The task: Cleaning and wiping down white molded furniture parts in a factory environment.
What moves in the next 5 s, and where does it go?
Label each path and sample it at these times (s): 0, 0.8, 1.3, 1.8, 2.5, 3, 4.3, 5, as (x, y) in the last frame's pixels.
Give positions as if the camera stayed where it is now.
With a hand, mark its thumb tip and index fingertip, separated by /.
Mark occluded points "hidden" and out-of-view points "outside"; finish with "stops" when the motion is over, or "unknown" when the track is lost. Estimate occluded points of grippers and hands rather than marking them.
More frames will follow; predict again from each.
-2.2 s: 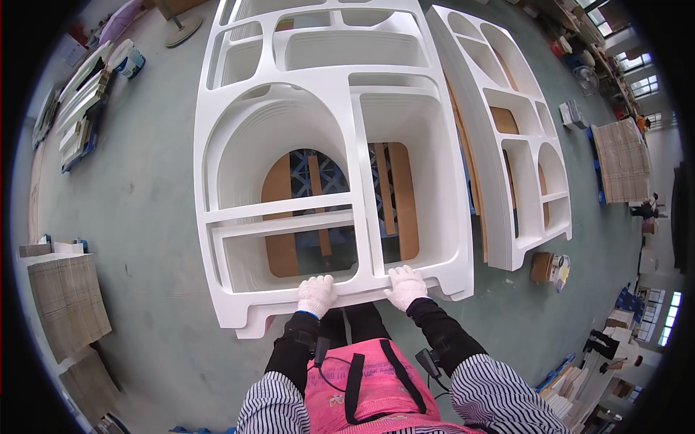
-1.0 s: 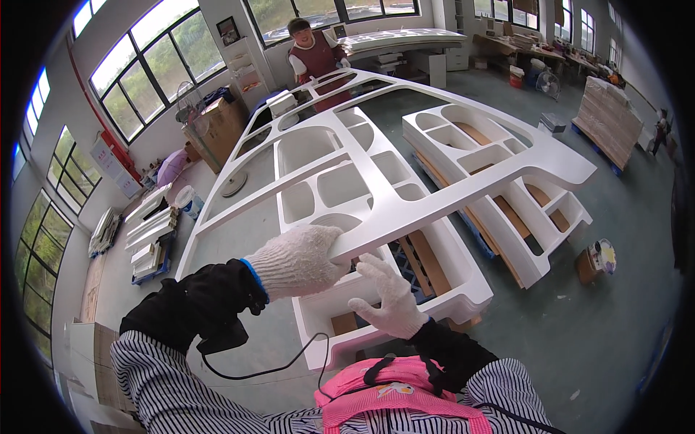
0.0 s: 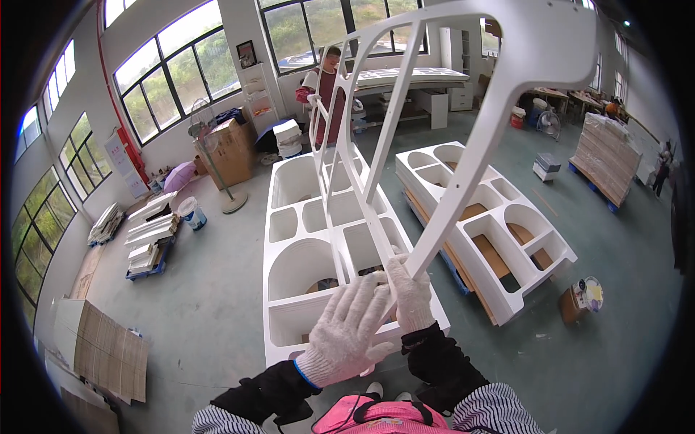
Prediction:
white cut-out furniture panel: (340, 122) (349, 202) (333, 204) (328, 205) (324, 207) (324, 209) (322, 215) (327, 217)
left hand: (384, 343)/(385, 299) (344, 359)/(335, 355) (370, 351)/(361, 352) (348, 334)/(344, 343) (346, 333)/(344, 342) (349, 340)/(342, 350) (334, 296)/(327, 301) (338, 302)/(333, 304)
right hand: (400, 260)/(399, 256) (454, 297)/(449, 303) (420, 341)/(417, 341) (389, 345)/(391, 346) (402, 342)/(404, 354) (392, 338)/(399, 349) (368, 215)/(375, 210) (336, 199)/(340, 188)

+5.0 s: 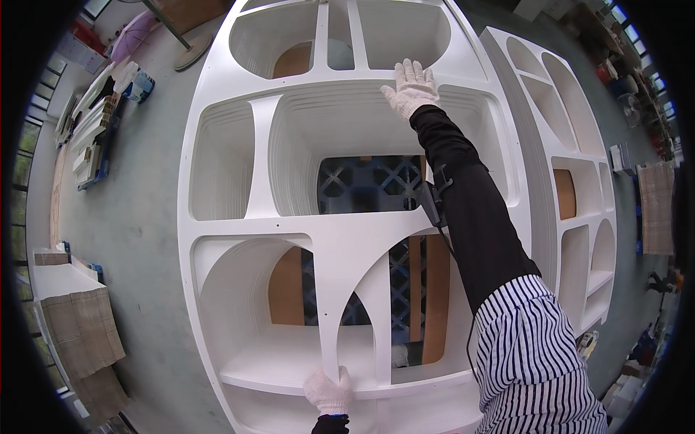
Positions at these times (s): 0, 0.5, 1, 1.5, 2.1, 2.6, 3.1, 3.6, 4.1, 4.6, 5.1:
left hand: (341, 371)/(332, 371) (333, 374)/(325, 375) (330, 375)/(320, 374) (330, 367)/(318, 365) (336, 361)/(321, 357) (327, 352)/(310, 347) (327, 357)/(313, 354) (320, 351)/(306, 349) (332, 353)/(318, 354) (334, 350)/(319, 349) (327, 350)/(310, 333)
right hand: (383, 88)/(398, 62) (438, 203)/(457, 202) (483, 135)/(490, 110) (461, 280)/(462, 248) (501, 298)/(524, 275) (499, 384)/(522, 368) (488, 364)/(507, 344) (350, 403)/(353, 383) (481, 410)/(499, 405) (484, 413)/(504, 407) outside/(329, 432)

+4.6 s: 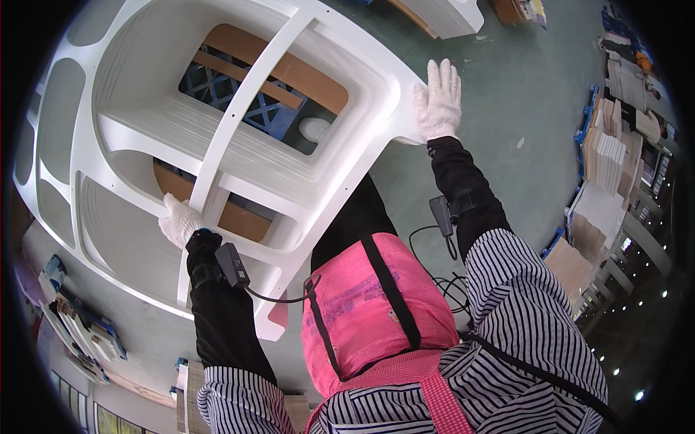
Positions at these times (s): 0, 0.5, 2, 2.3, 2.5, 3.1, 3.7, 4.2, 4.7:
white cut-out furniture panel: (63, 122) (63, 122) (63, 122) (63, 122) (63, 122) (61, 115) (62, 112) (60, 104) hidden
left hand: (170, 191)/(180, 203) (168, 197)/(166, 202) (269, 352)/(267, 342) (252, 375)/(251, 362) (201, 320)/(203, 323) (182, 279)/(177, 287) (176, 286)/(165, 303) (295, 258)/(284, 250) (305, 299)/(284, 291)
right hand: (418, 87)/(437, 63) (304, 273)/(283, 259) (225, 318)/(201, 311) (321, 328)/(324, 323) (210, 316)/(212, 305) (102, 270)/(85, 260) (149, 111)/(158, 80) (403, 235)/(410, 222) (441, 217)/(440, 214)

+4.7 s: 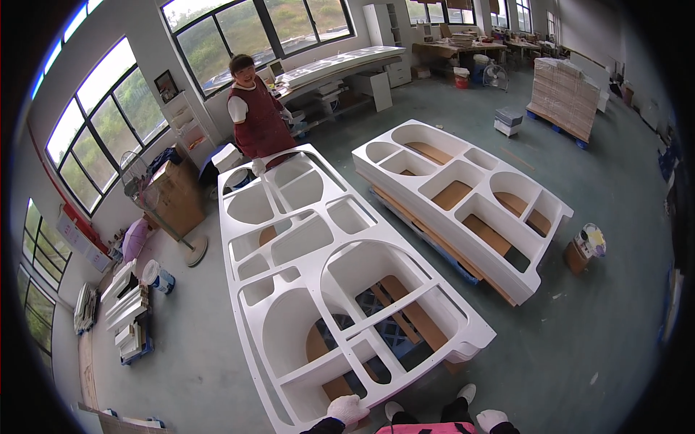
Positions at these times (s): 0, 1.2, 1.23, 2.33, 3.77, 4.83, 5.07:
white cut-out furniture panel: (304, 239) (432, 153) (435, 151) (491, 139) (510, 205) stops
left hand: (369, 409)/(358, 405) (519, 261)/(510, 260) (521, 258)/(512, 257) (562, 243)/(558, 246) (538, 277)/(532, 274) (506, 282)/(497, 294) (506, 283)/(502, 290)
right hand: (479, 415)/(479, 417) (585, 329)/(582, 335) (587, 314)/(584, 322) (571, 229)/(566, 228) (555, 246)/(545, 242) (542, 250)/(538, 249) (527, 244)/(529, 245)

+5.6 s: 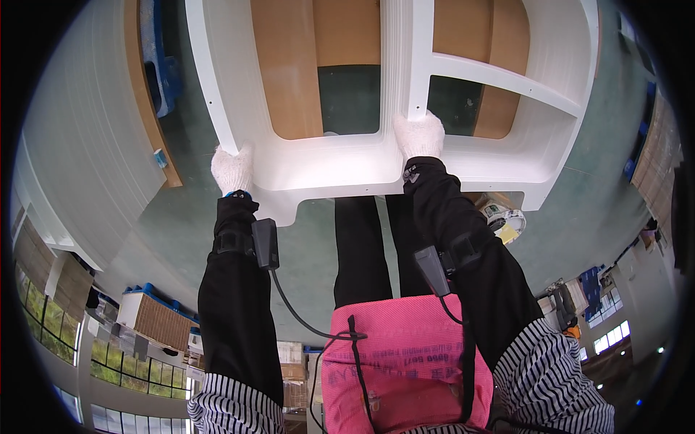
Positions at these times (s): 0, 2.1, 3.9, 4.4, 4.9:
right hand: (399, 113)/(406, 119) (397, 237)/(410, 218) unknown

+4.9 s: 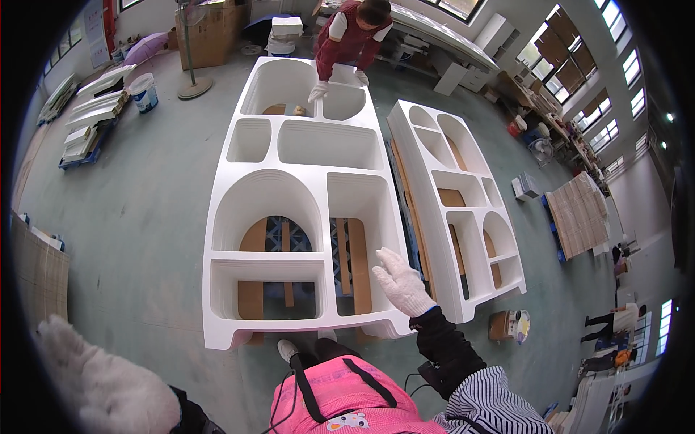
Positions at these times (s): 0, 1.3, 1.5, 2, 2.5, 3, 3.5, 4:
left hand: (81, 354)/(59, 290) (218, 262)/(196, 254) (217, 261)/(197, 254) (210, 265)/(192, 256) (209, 259)/(191, 253) (213, 250)/(195, 250) (215, 250)/(193, 249) (210, 254)/(201, 261)
right hand: (378, 270)/(385, 252) (302, 180)/(307, 164) (315, 176)/(321, 162) (374, 189)/(379, 188) (388, 202)/(400, 190) (403, 311)/(421, 296) (288, 366)/(290, 357) (318, 236)/(338, 221)

